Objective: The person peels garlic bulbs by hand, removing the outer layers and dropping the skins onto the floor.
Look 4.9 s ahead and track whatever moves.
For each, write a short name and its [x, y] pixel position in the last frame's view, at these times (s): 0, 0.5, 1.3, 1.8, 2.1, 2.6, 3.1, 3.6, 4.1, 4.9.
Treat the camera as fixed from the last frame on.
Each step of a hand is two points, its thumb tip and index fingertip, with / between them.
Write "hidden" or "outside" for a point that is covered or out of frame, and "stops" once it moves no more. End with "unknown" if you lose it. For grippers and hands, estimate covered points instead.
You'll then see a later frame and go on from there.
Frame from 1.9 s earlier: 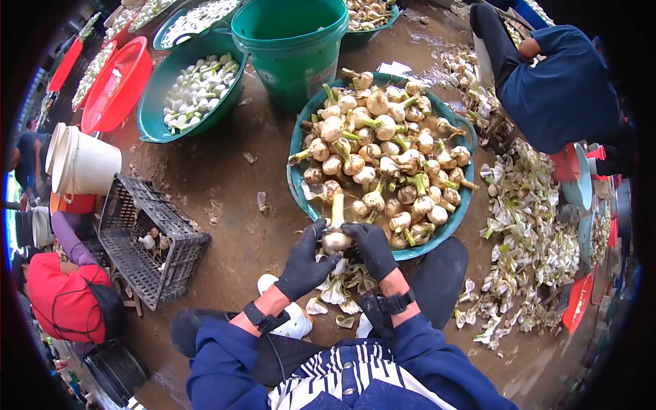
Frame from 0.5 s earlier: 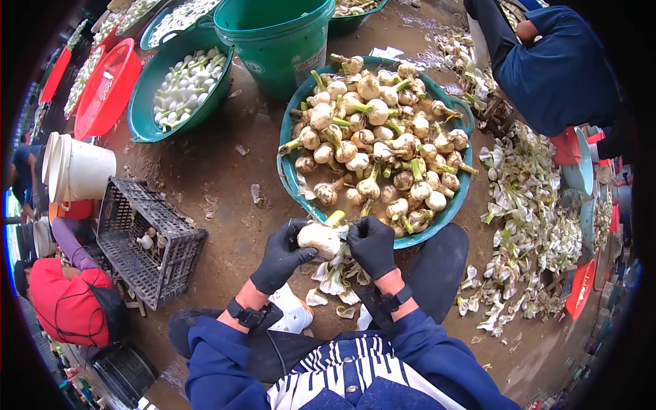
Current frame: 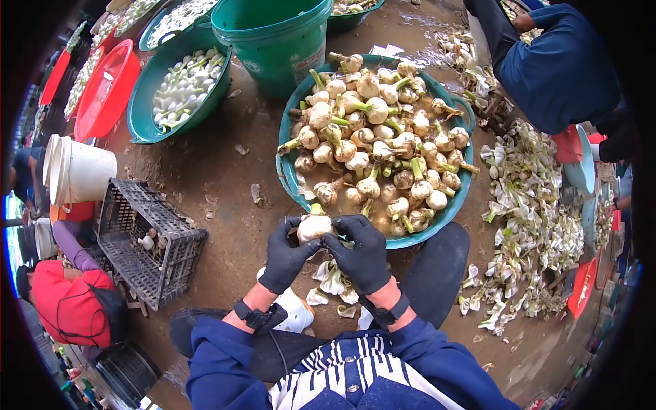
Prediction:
garlic bulb with stalk: [315, 228] [314, 229] [315, 229] [316, 232] [317, 232] [321, 243] [323, 227] [315, 230] [321, 239] [316, 235]
left hand: [320, 241]/[308, 220] [320, 244]/[306, 224] [317, 239]/[308, 217] [321, 246]/[314, 224] [320, 245]/[314, 224] [320, 256]/[321, 225] [323, 240]/[313, 221] [320, 244]/[311, 224] [322, 254]/[315, 230] [323, 250]/[311, 229]
right hand: [331, 236]/[336, 225] [334, 233]/[336, 230] [355, 228]/[353, 220] [336, 235]/[337, 230] [337, 235]/[340, 232] [363, 233]/[364, 232] [328, 237]/[335, 213] [335, 237]/[338, 229] [348, 230]/[352, 228] [338, 241]/[339, 235]

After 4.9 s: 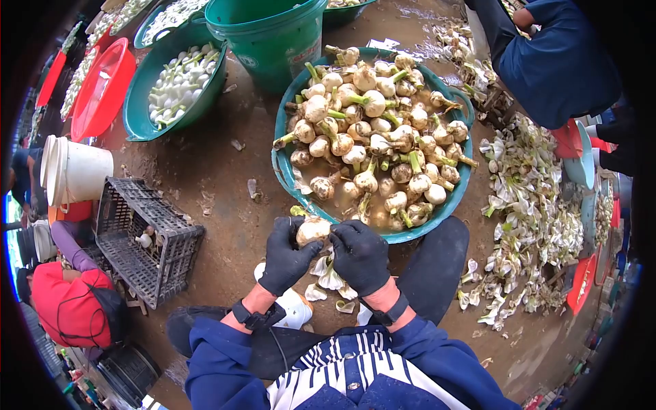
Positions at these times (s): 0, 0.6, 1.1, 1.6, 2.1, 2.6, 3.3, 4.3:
garlic bulb with stalk: [313, 231] [319, 245] [321, 236] [326, 251] [325, 252] [321, 239] [304, 232] [308, 240]
left hand: [320, 245]/[307, 224] [318, 257]/[317, 224] [323, 251]/[323, 216] [330, 267]/[332, 242] [329, 267]/[325, 230] [326, 252]/[314, 216] [308, 241]/[308, 217] [308, 247]/[311, 223]
right hand: [335, 237]/[336, 230] [364, 233]/[367, 232] [342, 247]/[343, 233] [344, 246]/[348, 240] [339, 246]/[341, 242] [335, 246]/[337, 241] [342, 238]/[348, 229] [338, 270]/[341, 259]

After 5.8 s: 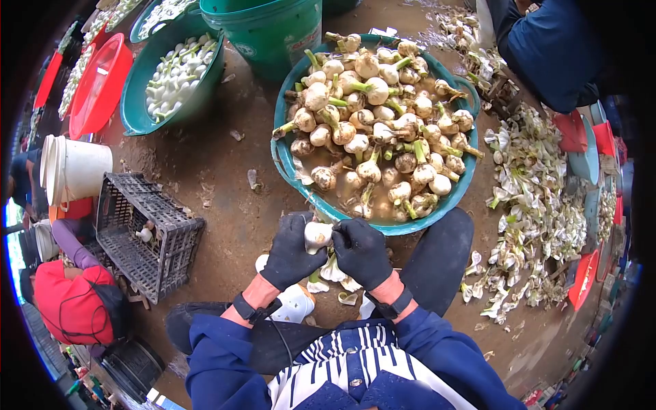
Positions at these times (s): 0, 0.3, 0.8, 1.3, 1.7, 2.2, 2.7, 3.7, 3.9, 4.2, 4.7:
garlic bulb with stalk: [318, 236] [319, 236] [288, 208] hidden hidden hidden hidden hidden hidden hidden hidden
muddy garlic bulb: [323, 177] [323, 177] [323, 177] [321, 178] [326, 186] [309, 199] [310, 206] [314, 228] [319, 228] [322, 231] [325, 236]
left hand: [321, 248]/[311, 217] [324, 255]/[318, 222] [286, 213]/[291, 197] [205, 176]/[218, 159] [297, 209]/[294, 199] [308, 212]/[299, 200] [315, 219]/[297, 205] [304, 230]/[312, 214] [308, 227]/[319, 209] [330, 243]/[330, 227] [329, 255]/[327, 218]
right hand: [336, 234]/[340, 229] [341, 244]/[342, 240] [344, 247]/[344, 238] [325, 194]/[330, 178] [328, 192]/[332, 169] [327, 210]/[333, 200] [331, 212]/[334, 211] [359, 219]/[360, 205] [343, 235]/[339, 217] [342, 232]/[342, 226] [338, 232]/[340, 229]

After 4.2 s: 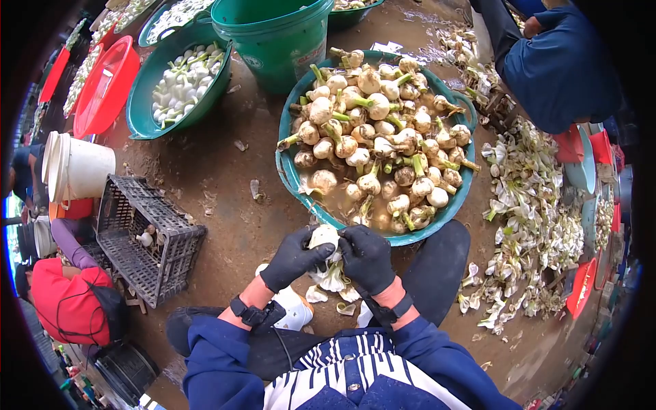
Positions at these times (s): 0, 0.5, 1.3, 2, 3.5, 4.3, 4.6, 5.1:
muddy garlic bulb: [324, 240] [326, 245] [321, 255] [302, 133] hidden hidden hidden hidden
garlic bulb with stalk: [323, 181] [323, 181] [323, 181] [323, 181] [306, 214] [318, 235] [317, 237] [320, 242]
left hand: [332, 250]/[332, 236] [330, 263]/[329, 227] [317, 258]/[326, 230] [291, 215]/[299, 202] [310, 228]/[299, 208] [312, 251]/[309, 224] [303, 241]/[311, 217] [327, 252]/[323, 240]
right hand: [343, 241]/[344, 235] [339, 241]/[341, 238] [350, 228]/[353, 229] [328, 133]/[324, 131] [323, 223]/[326, 217] [354, 221]/[355, 220] [347, 236]/[345, 219] [338, 241]/[339, 239]

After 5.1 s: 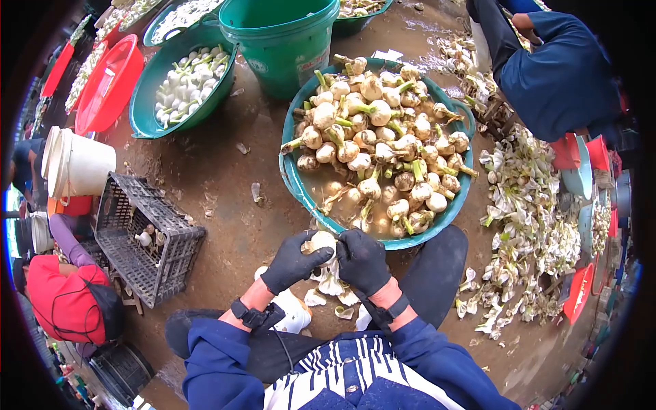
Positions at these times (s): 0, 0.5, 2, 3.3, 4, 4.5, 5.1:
garlic bulb with stalk: [322, 244] [330, 243] [304, 232] hidden hidden hidden hidden
small garlic bulb: [353, 196] [353, 196] [353, 196] [324, 222] [312, 222] [315, 232] [321, 245]
left hand: [330, 253]/[325, 241] [318, 244]/[302, 212] [316, 244]/[300, 212] [312, 226]/[321, 211] [314, 231]/[305, 215] [306, 236]/[313, 218] [330, 257]/[327, 235]
right hand: [340, 242]/[342, 241] [347, 236]/[350, 234] [335, 270]/[331, 266] [344, 215]/[339, 206] [329, 226]/[331, 225] [357, 225]/[355, 220] [337, 246]/[339, 240]

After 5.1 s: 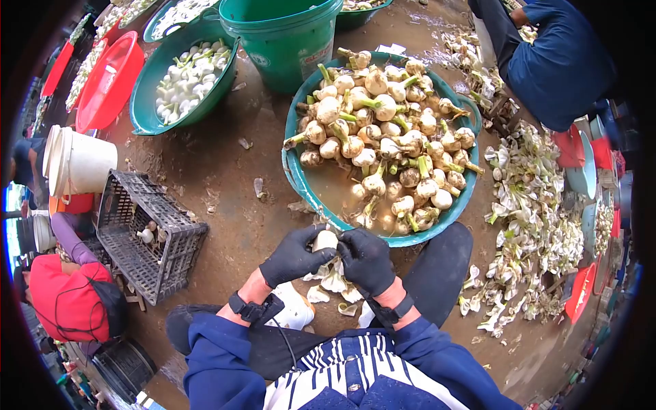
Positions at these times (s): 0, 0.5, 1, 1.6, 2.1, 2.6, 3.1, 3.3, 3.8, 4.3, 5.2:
small garlic bulb: [325, 243] [324, 245] [330, 249] [189, 87] hidden hidden hidden hidden hidden hidden hidden
garlic bulb with stalk: [359, 192] [359, 192] [359, 192] [359, 192] [363, 198] [366, 203] [318, 214] [319, 216] [320, 223] [326, 235] [334, 251]
left hand: [334, 256]/[331, 233] [336, 254]/[328, 228] [331, 257]/[335, 223] [166, 166]/[191, 139] [323, 238]/[328, 231] [330, 237]/[326, 206] [321, 225]/[315, 206] [321, 226]/[315, 211] [324, 232]/[315, 219] [320, 241]/[327, 220] [340, 269]/[342, 230]
right hand: [342, 244]/[343, 238] [339, 244]/[342, 244] [340, 242]/[341, 243] [346, 259]/[349, 247] [351, 193]/[348, 186] [356, 207]/[367, 199] [340, 224]/[344, 213] [338, 224]/[342, 217] [341, 225]/[343, 223] [377, 222]/[376, 218] [349, 237]/[350, 234]

